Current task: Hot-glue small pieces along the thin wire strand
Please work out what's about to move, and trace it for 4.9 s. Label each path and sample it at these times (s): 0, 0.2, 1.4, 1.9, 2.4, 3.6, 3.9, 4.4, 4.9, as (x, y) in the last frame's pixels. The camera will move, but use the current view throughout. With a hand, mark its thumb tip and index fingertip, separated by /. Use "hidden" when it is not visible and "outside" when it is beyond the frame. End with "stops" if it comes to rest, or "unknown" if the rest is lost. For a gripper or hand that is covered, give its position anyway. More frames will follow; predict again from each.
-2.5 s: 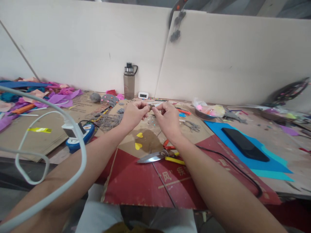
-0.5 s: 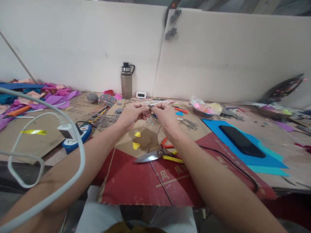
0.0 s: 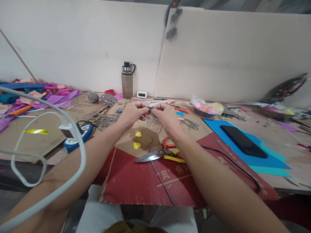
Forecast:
small grey yarn coil with trailing strand: (150, 111) (149, 109) (146, 104) (141, 98) (133, 97) (136, 99) stops
blue hot glue gun: hidden hidden (159, 116) (163, 117) (159, 96) (155, 99) stops
left hand: (151, 110)/(149, 111) (150, 109)/(149, 110) (148, 103)/(146, 105) (142, 99)/(140, 100) (135, 97)/(133, 99) (138, 98)/(136, 100) stops
right hand: (152, 110)/(153, 111) (152, 109)/(153, 110) (161, 106)/(160, 111) (164, 122)/(166, 124) (158, 109)/(156, 102) (155, 110)/(152, 100) (155, 110)/(153, 100) (155, 110)/(152, 100) (155, 109)/(153, 103)

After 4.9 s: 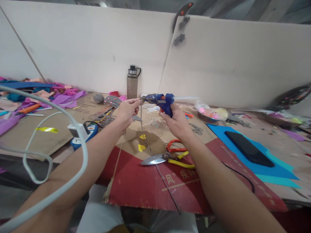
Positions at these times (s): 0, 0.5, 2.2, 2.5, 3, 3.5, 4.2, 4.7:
small grey yarn coil with trailing strand: (142, 101) (142, 101) (145, 101) (151, 103) (154, 106) (156, 106) (156, 107) (156, 108)
blue hot glue gun: (163, 102) (163, 102) hidden (178, 120) hidden hidden hidden hidden
left hand: (144, 100)/(142, 102) (145, 101)/(143, 102) (145, 101)/(144, 102) (148, 104)/(149, 104) (151, 108)/(153, 106) (154, 108)/(155, 107) (155, 108)/(156, 109) (154, 111)/(156, 110)

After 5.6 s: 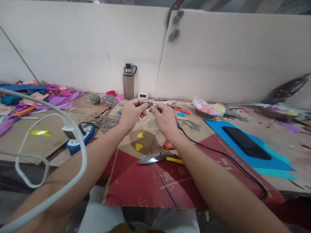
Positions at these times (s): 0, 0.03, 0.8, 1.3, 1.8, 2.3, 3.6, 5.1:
small grey yarn coil with trailing strand: (150, 104) (150, 104) (152, 106) (150, 109) (150, 109) (154, 110) (151, 110) (150, 109)
left hand: (149, 104)/(148, 106) (149, 104)/(148, 106) (152, 108)/(153, 108) (151, 109)/(150, 110) (151, 108)/(150, 109) (153, 109)/(153, 111) (152, 110)/(149, 114) (151, 109)/(148, 112)

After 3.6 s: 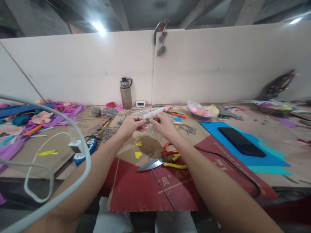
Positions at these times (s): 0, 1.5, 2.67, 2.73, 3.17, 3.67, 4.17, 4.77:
small grey yarn coil with trailing strand: (148, 120) (146, 119) (140, 114) (140, 114) (135, 113) stops
blue hot glue gun: hidden hidden hidden (163, 124) (161, 112) (151, 112) stops
left hand: (148, 121)/(146, 123) (147, 119)/(145, 122) (140, 114)/(140, 116) (140, 114)/(140, 116) (135, 113)/(135, 115) stops

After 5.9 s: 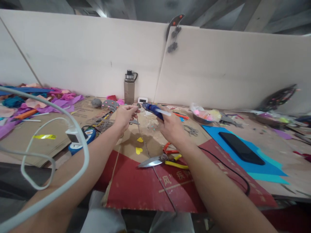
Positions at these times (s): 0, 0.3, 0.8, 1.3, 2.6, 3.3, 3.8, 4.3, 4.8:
small grey yarn coil with trailing strand: (138, 106) (140, 107) (150, 110) (153, 111) (153, 115) (150, 115) (150, 111) (152, 111) (154, 116)
blue hot glue gun: (155, 110) (166, 113) (174, 124) hidden hidden hidden hidden hidden hidden
left hand: (140, 107)/(139, 110) (141, 106)/(140, 109) (150, 111)/(149, 112) (153, 113)/(151, 114) (153, 115)/(152, 115) (149, 116)/(148, 119) (150, 112)/(148, 114) (152, 113)/(150, 114) (153, 117)/(152, 119)
right hand: (159, 117)/(154, 107) (163, 119)/(164, 120) (149, 117)/(155, 112) (157, 112)/(158, 115) (155, 114)/(154, 116) (155, 115)/(154, 113) (152, 114)/(153, 116) (153, 113)/(156, 114) (156, 116)/(157, 118)

